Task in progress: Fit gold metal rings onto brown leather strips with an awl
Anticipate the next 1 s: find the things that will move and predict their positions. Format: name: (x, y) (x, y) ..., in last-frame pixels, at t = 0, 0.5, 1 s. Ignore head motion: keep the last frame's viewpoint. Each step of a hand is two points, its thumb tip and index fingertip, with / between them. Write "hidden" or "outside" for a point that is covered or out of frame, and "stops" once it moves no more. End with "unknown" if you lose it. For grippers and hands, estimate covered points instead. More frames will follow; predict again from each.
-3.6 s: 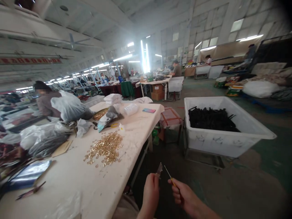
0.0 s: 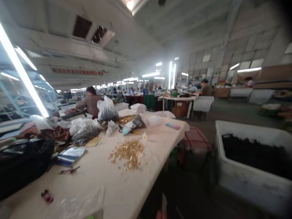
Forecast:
flat metal blade: hidden (177, 209) (171, 206)

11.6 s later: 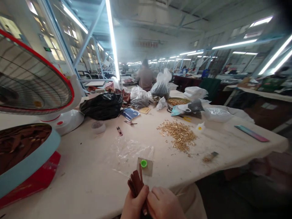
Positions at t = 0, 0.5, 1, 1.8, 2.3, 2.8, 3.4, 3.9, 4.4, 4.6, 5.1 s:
yellow-handled awl: hidden hidden (175, 157) (160, 197) (161, 194) (157, 199) (151, 198) (152, 198) (155, 199) (157, 196) (155, 192)
bunch of brown leather strips: (136, 184) hidden hidden (128, 196) (126, 193) (130, 200) (127, 193) (124, 187) (130, 209) (138, 210) (138, 197)
single brown leather strip: hidden hidden hidden (130, 200) (128, 197) (134, 200) (131, 187) (128, 182) (139, 188) (150, 191) (153, 180)
gold metal ring: hidden (173, 144) (166, 158) (145, 193) (148, 193) (147, 194) (141, 195) (139, 193) hidden hidden hidden
right hand: (150, 195)/(149, 202) (174, 145)/(173, 145) (167, 158)/(169, 160) (148, 196)/(147, 192) (151, 192)/(153, 195) (148, 195)/(147, 204) (141, 193)/(145, 206) (141, 196)/(142, 204) (143, 205)/(146, 206) (144, 202)/(145, 200) (145, 190)/(143, 191)

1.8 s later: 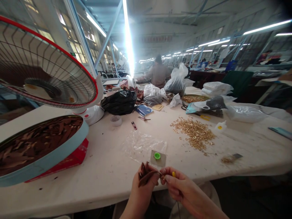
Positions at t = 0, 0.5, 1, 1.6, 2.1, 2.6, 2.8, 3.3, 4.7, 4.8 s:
yellow-handled awl: (174, 179) (175, 178) (171, 182) (166, 180) (167, 181) (170, 181) (172, 179) (170, 176) (170, 150) (168, 149)
bunch of brown leather strips: (146, 175) (145, 172) (148, 178) (145, 173) (142, 168) (148, 185) (155, 187) (154, 178) (137, 161) (137, 160)
single brown leather strip: (148, 178) (146, 175) (151, 180) (148, 169) (146, 165) (155, 170) (165, 174) (167, 166) (148, 153) (148, 153)
gold metal ring: (161, 175) (164, 176) (162, 177) (157, 177) (155, 175) hidden hidden hidden hidden hidden
left hand: (159, 174)/(159, 176) (160, 171)/(156, 174) (159, 175)/(158, 175) (155, 172)/(155, 176) (154, 172)/(152, 178) (158, 183)/(159, 187) (161, 188)/(158, 191) (161, 177)/(160, 179) (146, 157)/(143, 161) (146, 157)/(143, 161)
right hand: (164, 176)/(163, 175) (167, 174)/(167, 179) (163, 177)/(162, 185) (157, 175)/(160, 187) (156, 177)/(158, 185) (159, 183)/(162, 185) (160, 181)/(161, 180) (160, 172)/(158, 174) (167, 146)/(167, 151) (165, 146)/(165, 151)

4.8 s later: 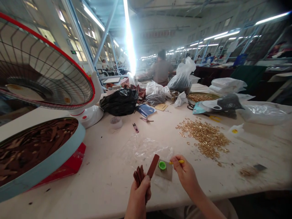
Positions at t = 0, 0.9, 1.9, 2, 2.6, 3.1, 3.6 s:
yellow-handled awl: (177, 162) (179, 163) (204, 192) (198, 206) (174, 200) (176, 212) outside
bunch of brown leather strips: (140, 177) (140, 182) (144, 201) (147, 204) (150, 202) (143, 206) (145, 218)
single brown leather strip: (153, 167) (153, 170) (164, 189) (169, 193) (169, 192) (170, 199) (179, 217)
left hand: (150, 174)/(146, 177) (151, 178)/(148, 182) (161, 199)/(154, 197) (163, 202)/(157, 201) (162, 201)/(160, 201) (160, 207)/(156, 210) outside
right hand: (174, 159)/(173, 164) (176, 158)/(174, 162) (208, 185)/(202, 189) (195, 189)/(190, 196) (159, 200)/(159, 206) (160, 205)/(163, 210) outside

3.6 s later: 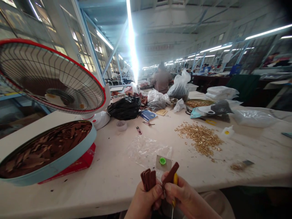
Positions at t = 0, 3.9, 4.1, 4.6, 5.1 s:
yellow-handled awl: (175, 186) (192, 165) (189, 172) (184, 180) (178, 189)
bunch of brown leather strips: (149, 181) hidden (163, 182) (156, 188) (151, 186)
single brown leather strip: (171, 175) (112, 170) stops
gold metal ring: (163, 191) (106, 180) stops
gold metal ring: hidden (176, 161) (173, 168) (167, 178) (164, 177)
right hand: (166, 187)/(165, 187) (179, 163)/(178, 164) (172, 172)/(171, 174) (167, 180)/(165, 180) (164, 179)/(164, 190)

